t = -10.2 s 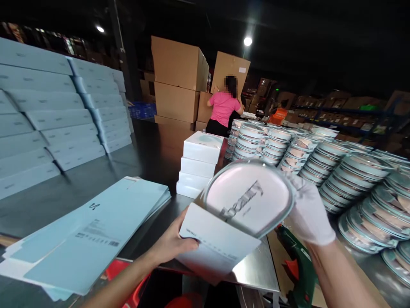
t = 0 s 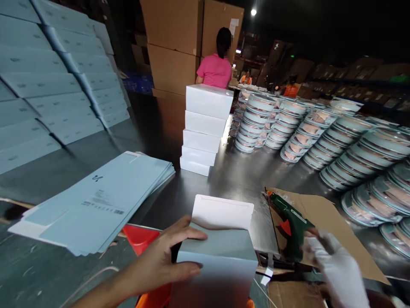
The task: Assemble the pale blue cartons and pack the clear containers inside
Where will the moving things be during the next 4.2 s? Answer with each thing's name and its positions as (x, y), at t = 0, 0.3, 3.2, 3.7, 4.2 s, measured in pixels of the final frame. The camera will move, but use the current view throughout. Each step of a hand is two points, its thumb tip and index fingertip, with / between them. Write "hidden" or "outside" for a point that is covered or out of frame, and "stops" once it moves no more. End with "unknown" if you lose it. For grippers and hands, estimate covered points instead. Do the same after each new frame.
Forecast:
pale blue carton: (217, 261) (214, 266) (246, 195) (261, 173) (216, 215)
clear oval container: (263, 102) (263, 102) hidden hidden (246, 185)
stack of clear oval containers: (253, 131) (253, 131) hidden hidden (252, 163)
left hand: (194, 271)/(201, 238) (191, 254)/(182, 228) (218, 175)/(236, 174) (234, 173)/(241, 160) (190, 228)/(199, 194)
right hand: (289, 234)/(295, 214) (235, 273)/(246, 223) unknown

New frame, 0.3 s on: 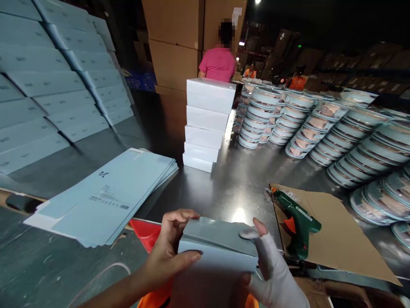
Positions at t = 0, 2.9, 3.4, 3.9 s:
pale blue carton: (217, 261) (250, 192) (266, 169) (219, 211)
clear oval container: (266, 96) hidden hidden (250, 181)
stack of clear oval containers: (256, 126) hidden hidden (256, 159)
left hand: (194, 248)/(185, 223) (220, 171)/(239, 170) (237, 169)/(245, 155) (192, 224)/(202, 190)

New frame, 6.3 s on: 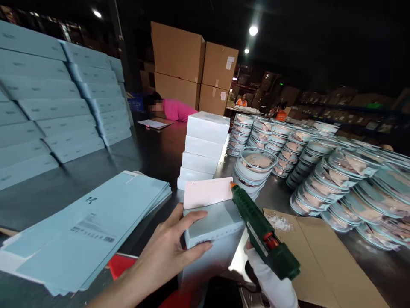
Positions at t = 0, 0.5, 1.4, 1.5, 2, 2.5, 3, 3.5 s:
pale blue carton: (211, 231) (205, 231) (203, 235) (199, 232) (248, 110) (212, 108) stops
pale blue carton: (90, 224) (90, 224) (90, 224) (90, 224) (90, 224) (100, 219) (148, 246) (201, 257)
left hand: (204, 239)/(206, 215) (185, 247)/(197, 220) (186, 242)/(196, 235) (182, 235)/(187, 223) (136, 191)/(138, 183) (108, 188)/(88, 199) (121, 238)/(112, 230) (180, 275)/(196, 243)

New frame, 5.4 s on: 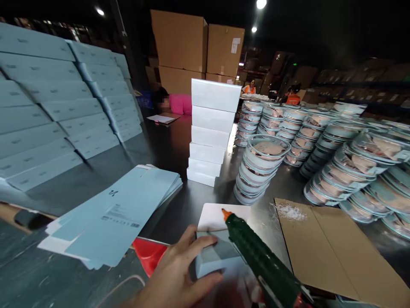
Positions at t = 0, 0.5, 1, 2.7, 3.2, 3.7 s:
green hot glue gun: hidden (285, 265) (316, 256) (316, 256) (316, 256) hidden
pale blue carton: (221, 252) (223, 260) (223, 269) (233, 211) (258, 214) (231, 240)
clear oval container: (268, 147) (268, 147) (268, 147) (273, 147) (255, 181) (233, 221)
left hand: (211, 271)/(216, 240) (208, 271)/(211, 242) (199, 283)/(206, 249) (212, 202)/(225, 191) (235, 215)/(240, 194) (197, 248)/(204, 203)

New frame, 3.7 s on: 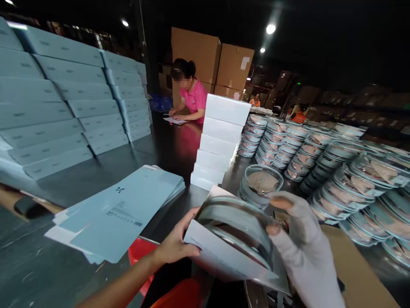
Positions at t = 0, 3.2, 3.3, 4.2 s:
pale blue carton: (231, 248) (219, 243) (220, 244) (219, 249)
left hand: (198, 252)/(206, 209) (202, 253)/(212, 224) (203, 256)/(212, 226) (202, 259)/(211, 254)
right hand: (272, 218)/(277, 208) (334, 261)/(322, 262) (327, 262)/(323, 262) (238, 276)/(232, 249)

